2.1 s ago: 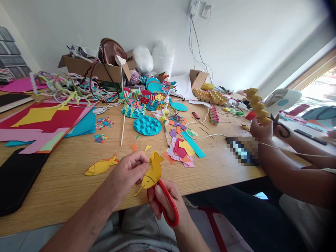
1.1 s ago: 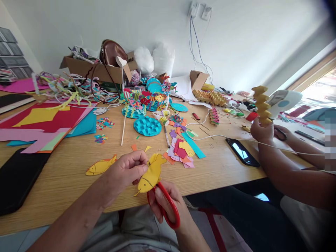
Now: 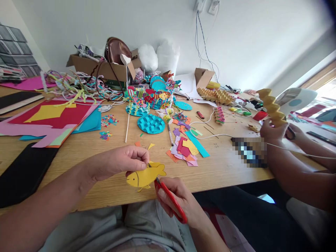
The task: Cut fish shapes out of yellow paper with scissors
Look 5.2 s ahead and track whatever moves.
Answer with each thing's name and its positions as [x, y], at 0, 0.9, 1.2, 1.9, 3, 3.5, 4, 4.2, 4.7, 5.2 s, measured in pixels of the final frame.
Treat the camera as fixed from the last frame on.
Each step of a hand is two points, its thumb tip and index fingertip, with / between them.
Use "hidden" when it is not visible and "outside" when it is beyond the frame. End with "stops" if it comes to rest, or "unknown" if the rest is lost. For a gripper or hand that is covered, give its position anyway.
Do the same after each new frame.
red-handled scissors: [168, 196] [168, 183] [164, 184] [162, 184] [163, 185] [165, 179] [163, 147] [155, 134] [157, 125] [159, 145]
yellow paper fish cutout: [145, 176] [149, 157] [146, 157] [145, 157] [148, 158] [140, 155] [129, 145] [132, 142] [140, 127] [140, 117]
left hand: [147, 168]/[144, 169] [152, 150]/[150, 152] [155, 152]/[152, 158] [152, 154]/[149, 158] [155, 156]/[151, 160] [147, 153]/[145, 155] [136, 145]/[137, 145] [141, 145]/[139, 144] [149, 127]/[145, 130] [147, 116]/[146, 119]
right hand: [157, 186]/[167, 206] [159, 172]/[166, 195] [156, 173]/[160, 195] [154, 175]/[156, 194] [156, 173]/[161, 195] [155, 172]/[163, 190] [147, 153]/[155, 155] [138, 142]/[147, 140] [144, 128]/[152, 130] [148, 142]/[158, 154]

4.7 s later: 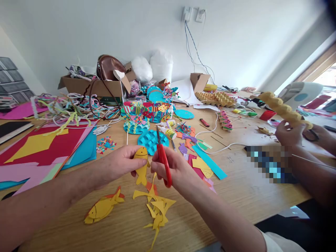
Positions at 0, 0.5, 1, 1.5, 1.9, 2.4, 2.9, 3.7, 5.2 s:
red-handled scissors: [162, 158] [168, 183] [167, 178] [165, 176] [165, 177] [166, 179] [166, 180] [171, 160] [174, 165]
yellow paper fish cutout: [141, 164] [139, 148] [141, 148] [139, 147] [140, 148] [140, 149] [140, 150] [147, 161] [148, 169]
left hand: [152, 162]/[147, 166] [149, 146]/[148, 150] [149, 146]/[149, 148] [151, 144]/[149, 147] [148, 147]/[147, 148] [149, 148]/[148, 147] [150, 149]/[148, 149] [155, 157]/[156, 158] [158, 166]/[159, 166]
right hand: [147, 166]/[156, 166] [153, 181]/[168, 195] [152, 174]/[165, 189] [151, 174]/[163, 186] [150, 173]/[164, 187] [153, 174]/[165, 187] [157, 176]/[169, 187] [153, 167]/[160, 161] [153, 171]/[162, 167]

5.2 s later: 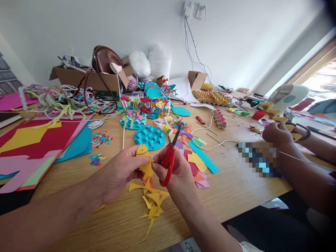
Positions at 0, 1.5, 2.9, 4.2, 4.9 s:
red-handled scissors: [170, 157] [170, 160] [170, 175] [189, 196] [191, 208]
yellow paper fish cutout: [145, 162] [148, 166] [109, 174] [96, 200] hidden
left hand: [154, 158]/[155, 159] [155, 160]/[155, 161] [118, 170]/[115, 169] [89, 205]/[96, 198] [180, 165]/[185, 161]
right hand: [150, 164]/[159, 160] [155, 165]/[159, 162] [159, 181]/[161, 180] [175, 199]/[176, 200] [178, 204]/[179, 207]

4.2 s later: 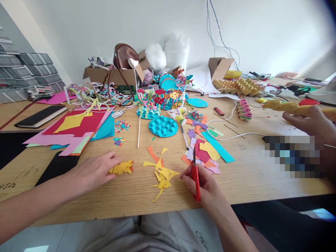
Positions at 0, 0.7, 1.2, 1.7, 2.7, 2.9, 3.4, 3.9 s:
red-handled scissors: [195, 175] [196, 183] [195, 182] [197, 182] [197, 155] [188, 152] [177, 147] [166, 182]
yellow paper piece with fish outline: [208, 149] [208, 149] [212, 150] [202, 150] [163, 151] [152, 148] [145, 146] [129, 147]
left hand: [114, 171]/[118, 169] [189, 150]/[195, 148] [203, 150]/[206, 151] [199, 131]/[203, 136] [158, 153]/[160, 144] [161, 152]/[159, 150] [149, 148]/[153, 151] [148, 151]/[146, 157]
right hand: [182, 176]/[183, 177] [184, 178]/[185, 181] [183, 178]/[185, 182] [184, 177]/[186, 181] [177, 154]/[183, 152] [172, 152]/[177, 151] [160, 148]/[166, 147] [157, 171]/[161, 185]

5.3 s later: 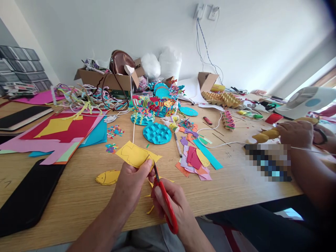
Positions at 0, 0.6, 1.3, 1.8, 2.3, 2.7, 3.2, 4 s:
red-handled scissors: [163, 196] [164, 198] [164, 200] [164, 202] [166, 204] stops
yellow paper piece with fish outline: [138, 155] [139, 157] [138, 159] [138, 160] [141, 162] [141, 162] [142, 164] [142, 167]
left hand: [154, 161]/[153, 168] [155, 163]/[154, 169] [155, 165]/[153, 174] [154, 168]/[154, 174] [158, 172]/[154, 178] stops
right hand: [151, 183]/[160, 201] [154, 184]/[163, 204] [155, 187]/[162, 208] [152, 193]/[164, 212] [155, 192]/[165, 211] [155, 195]/[164, 213] [156, 194]/[163, 213] [155, 198]/[167, 215]

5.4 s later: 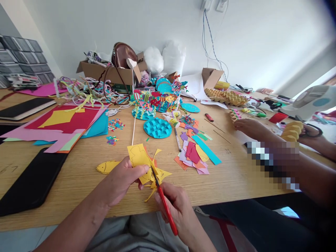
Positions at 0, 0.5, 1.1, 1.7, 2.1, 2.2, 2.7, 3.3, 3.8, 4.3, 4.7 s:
red-handled scissors: [162, 199] [163, 198] [164, 199] [171, 207] [171, 206] [171, 206] [172, 206] [171, 206] [171, 207] [169, 205] [169, 204]
yellow paper piece with fish outline: [141, 161] [141, 161] [141, 163] [147, 168] [148, 168] [148, 169] [149, 169] [147, 169] [147, 167] stops
left hand: [153, 167]/[152, 169] [153, 167]/[151, 171] [154, 161]/[149, 162] [161, 167]/[156, 173] [161, 167]/[157, 173] [162, 167]/[157, 173] [162, 168]/[156, 177] [160, 168]/[157, 175] [160, 168]/[156, 176] [159, 168]/[155, 173] [156, 167]/[156, 170]
right hand: [151, 191]/[163, 209] [152, 192]/[164, 209] [153, 190]/[163, 210] [161, 188]/[154, 205] [161, 189]/[150, 203] [161, 189]/[151, 203] [162, 188]/[155, 205] [161, 189]/[151, 205] [161, 191]/[157, 209] [161, 191]/[166, 214] [159, 192]/[167, 215]

